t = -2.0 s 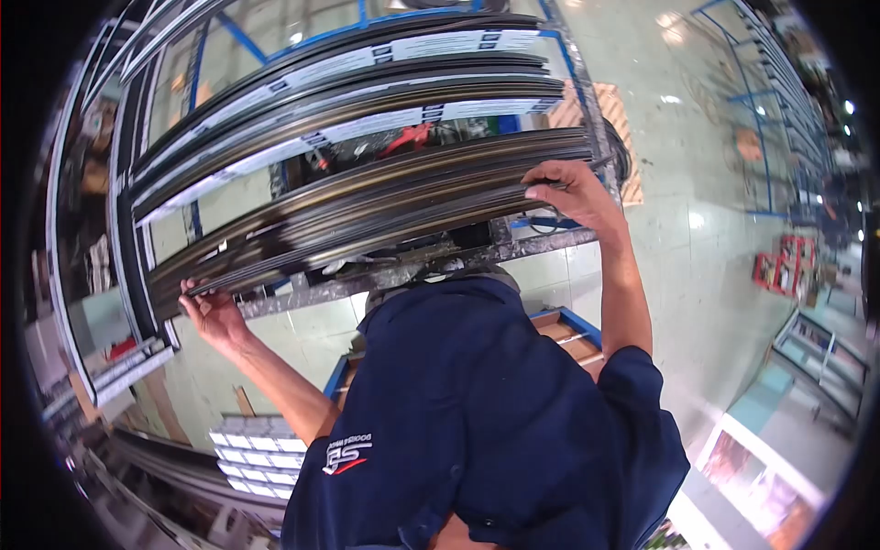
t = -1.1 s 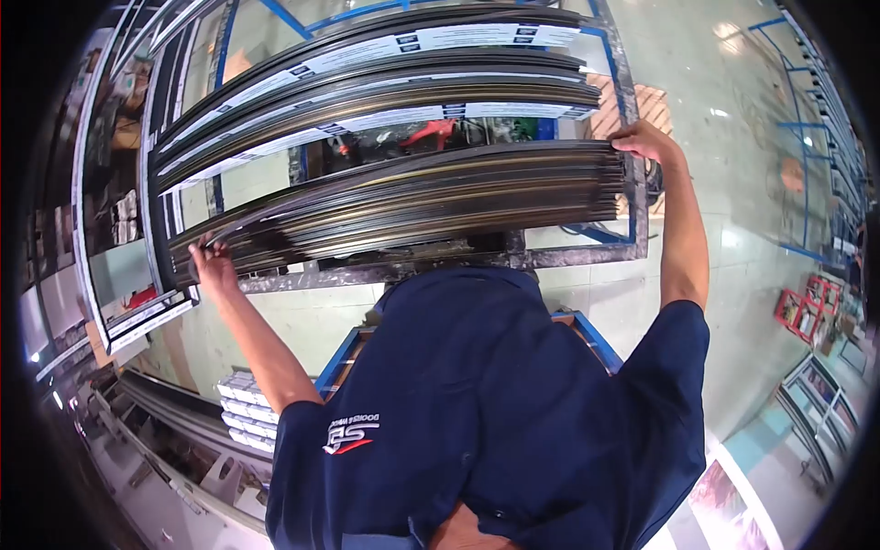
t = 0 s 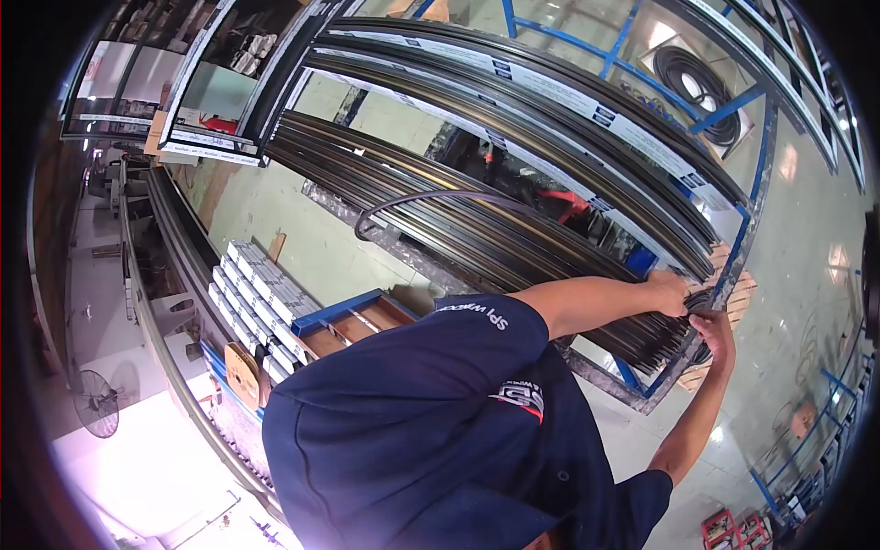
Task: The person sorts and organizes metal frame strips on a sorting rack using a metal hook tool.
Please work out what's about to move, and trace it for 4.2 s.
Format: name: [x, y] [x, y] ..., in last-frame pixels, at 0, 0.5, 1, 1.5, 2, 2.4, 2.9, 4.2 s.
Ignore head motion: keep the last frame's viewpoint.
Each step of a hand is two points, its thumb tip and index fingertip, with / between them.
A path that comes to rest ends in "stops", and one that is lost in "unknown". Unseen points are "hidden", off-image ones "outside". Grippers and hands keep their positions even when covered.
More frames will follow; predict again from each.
black rubber gasket strip: [509, 203] [621, 267] [573, 235] [562, 233] [459, 199] [401, 150] [466, 181] [395, 147]
left hand: [683, 313]/[671, 296] [618, 266]/[612, 260] [569, 233]/[562, 232] [473, 275]/[462, 255] [347, 191]/[337, 185] [286, 125]/[278, 119] [409, 131]/[416, 122] [306, 115]/[311, 116]
right hand: [691, 317]/[690, 313] [692, 319]/[693, 319] [690, 317]/[695, 319] [580, 241]/[583, 237] [573, 239]/[579, 235] [562, 232]/[570, 230] [560, 229]/[564, 225] [561, 230]/[573, 231]

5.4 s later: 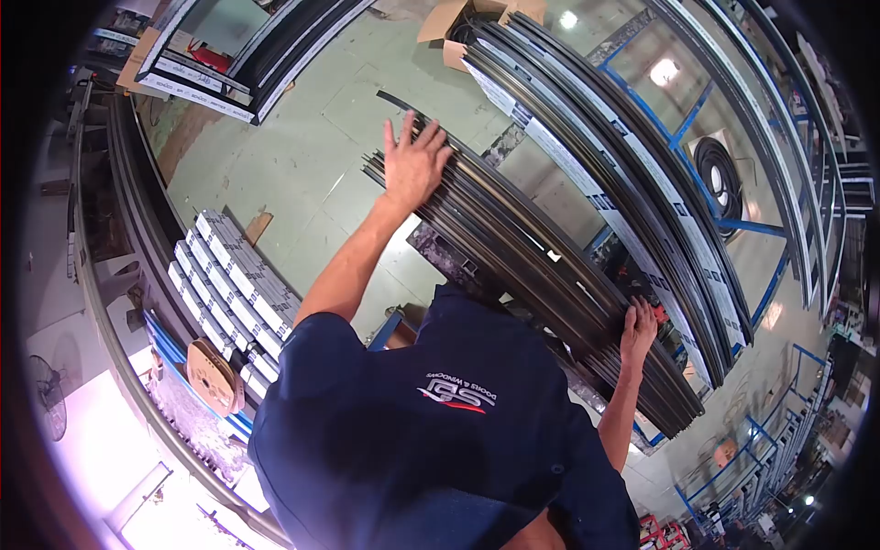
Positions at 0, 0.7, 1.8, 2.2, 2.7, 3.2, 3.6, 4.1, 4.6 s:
black rubber gasket strip: [550, 224] [562, 221] [570, 221] [569, 219] [565, 222] [564, 224] [589, 246] stops
left hand: [447, 150]/[442, 132] [466, 163]/[446, 136] [417, 129]/[404, 111] [409, 119]/[412, 114] [402, 118]/[412, 111] [403, 120]/[411, 112] [396, 116]/[393, 102] [532, 239]/[536, 226] [553, 355]/[558, 347]
right hand: [631, 309]/[635, 297] [665, 345]/[670, 340] [677, 357]/[687, 371] [676, 365]/[685, 374] [676, 362]/[685, 370] [675, 361]/[682, 362] [617, 378]/[613, 375] [565, 356]/[570, 353] [575, 363]/[576, 359]

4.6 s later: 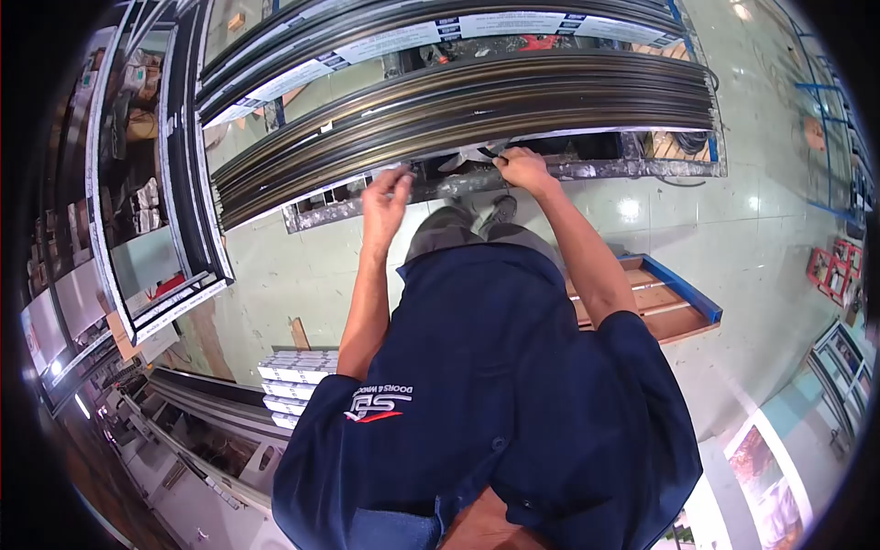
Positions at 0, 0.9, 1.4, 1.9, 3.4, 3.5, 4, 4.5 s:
black rubber gasket strip: [447, 66] [447, 66] [447, 66] [447, 66] [447, 66] [447, 66] [447, 66] [501, 69]
metal gasket shears: [492, 155] [483, 157] [480, 152] [477, 156] [569, 167] [605, 150] [672, 112] [760, 132]
right hand: [496, 162]/[502, 159] [483, 170]/[493, 164] [473, 169]/[489, 165] [486, 160]/[501, 164] [574, 188]/[573, 176] [601, 178]/[603, 168] [679, 99]/[670, 98] [746, 135]/[744, 132]

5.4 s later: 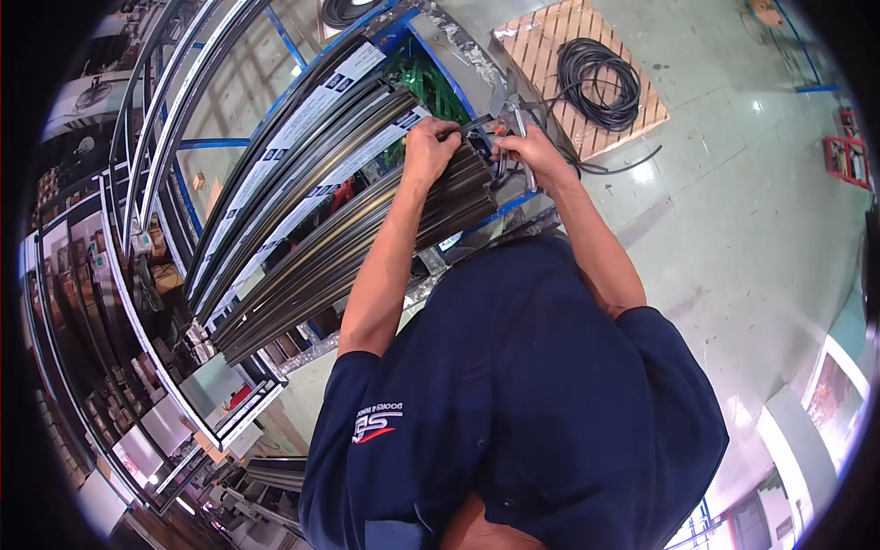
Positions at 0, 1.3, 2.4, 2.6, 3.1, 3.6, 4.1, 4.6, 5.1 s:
black rubber gasket strip: [337, 210] [316, 228] [315, 228] [315, 228] [344, 242] stops
black rubber gasket strip: hidden [488, 96] [488, 96] [488, 96] [490, 98] [456, 137] [358, 268] [231, 289] [192, 251]
metal gasket shears: [513, 133] [461, 158] [456, 152] [456, 152] [460, 148] [542, 158] [474, 163] [434, 156] [318, 57]
left hand: [457, 136]/[456, 127] [427, 130]/[426, 127] [432, 134]/[429, 130] [432, 133]/[429, 129] [473, 105]/[462, 118] [439, 107]/[444, 114] [259, 361]/[261, 346] [173, 324]/[176, 329] [154, 356]/[157, 352]
right hand: [497, 142]/[491, 131] [463, 180]/[470, 179] [457, 174]/[469, 169] [457, 173]/[469, 170] [457, 168]/[472, 167] [540, 183]/[544, 180] [481, 202]/[476, 183] [441, 200]/[457, 185] [328, 95]/[341, 82]

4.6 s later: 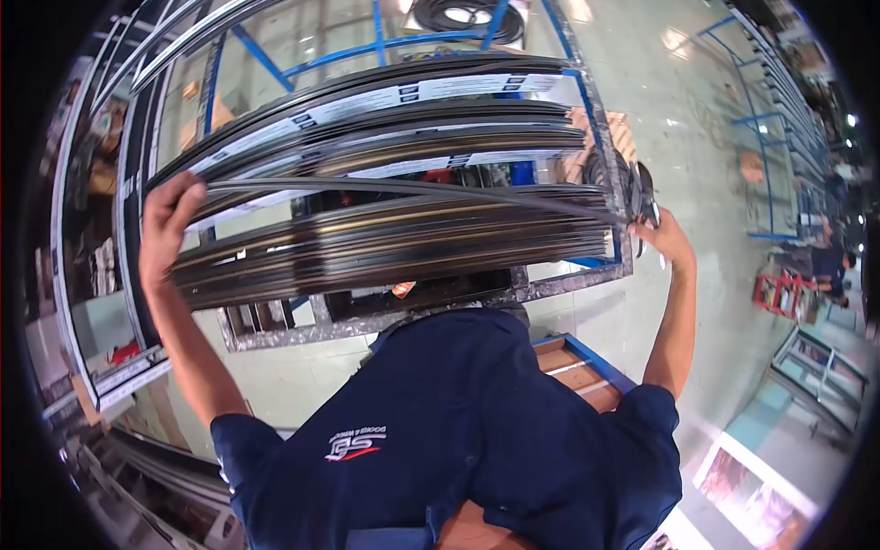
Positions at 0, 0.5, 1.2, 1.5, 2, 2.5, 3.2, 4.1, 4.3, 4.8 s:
black rubber gasket strip: [419, 188] [400, 101] [285, 184] [290, 179] [290, 172] [337, 173] [322, 178] [262, 199] [254, 201] [250, 196]
metal gasket shears: [641, 199] [627, 88] [494, 112] [495, 121] [485, 122] [483, 122] [483, 123] [488, 118] [486, 117] [465, 123]
left hand: [201, 188]/[194, 202] [94, 239]/[97, 236] [143, 245]/[139, 255] [149, 238]/[145, 247] [170, 201]/[148, 200] [448, 178]/[457, 154] [419, 189]/[419, 159] [203, 239]/[199, 217] [178, 246]/[174, 228] [160, 250]/[154, 238]
right hand: [632, 229]/[640, 224] [618, 115]/[618, 111] [487, 144]/[495, 137] [480, 151]/[491, 141] [470, 148]/[482, 139] [474, 149]/[485, 139] [472, 148]/[485, 137] [477, 147]/[489, 141] [475, 146]/[488, 140] [447, 143]/[464, 134]

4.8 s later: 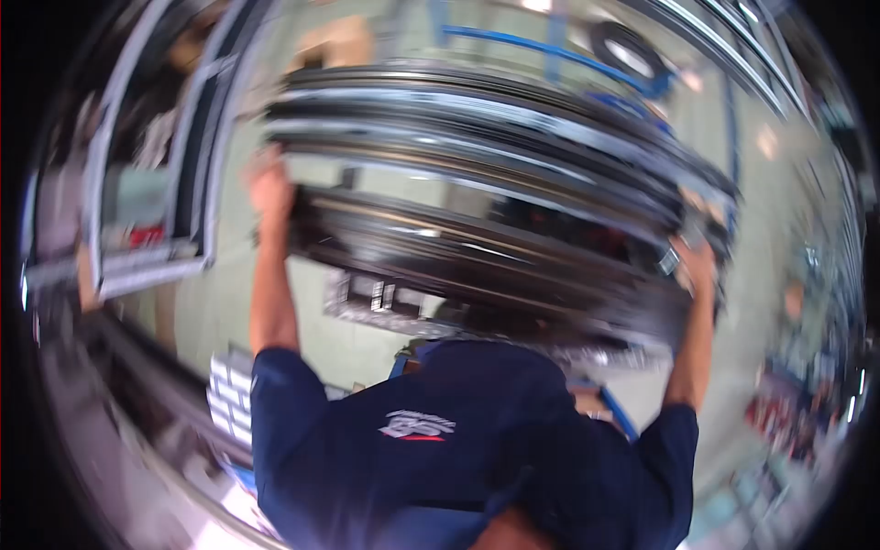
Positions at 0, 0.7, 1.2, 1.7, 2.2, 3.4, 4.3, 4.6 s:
black rubber gasket strip: [488, 181] [681, 255] [714, 268] [705, 260] [675, 243] [666, 243] [644, 239] [638, 235]
metal gasket shears: [692, 231] [752, 270] [779, 316] [773, 306] [732, 283] [746, 264] stops
left hand: [281, 164]/[276, 146] [653, 266]/[658, 245] [687, 279]/[694, 259] [687, 276]/[696, 257] [687, 274]/[696, 257] [724, 293]/[735, 274] [640, 253]/[645, 228] [713, 297]/[726, 278]
right hand: [675, 239]/[682, 234] [744, 283]/[742, 267] [778, 327]/[776, 308] [766, 312]/[765, 299] [723, 296]/[726, 293] [741, 278]/[740, 278] [732, 274]/[732, 274] [732, 276]/[732, 274]

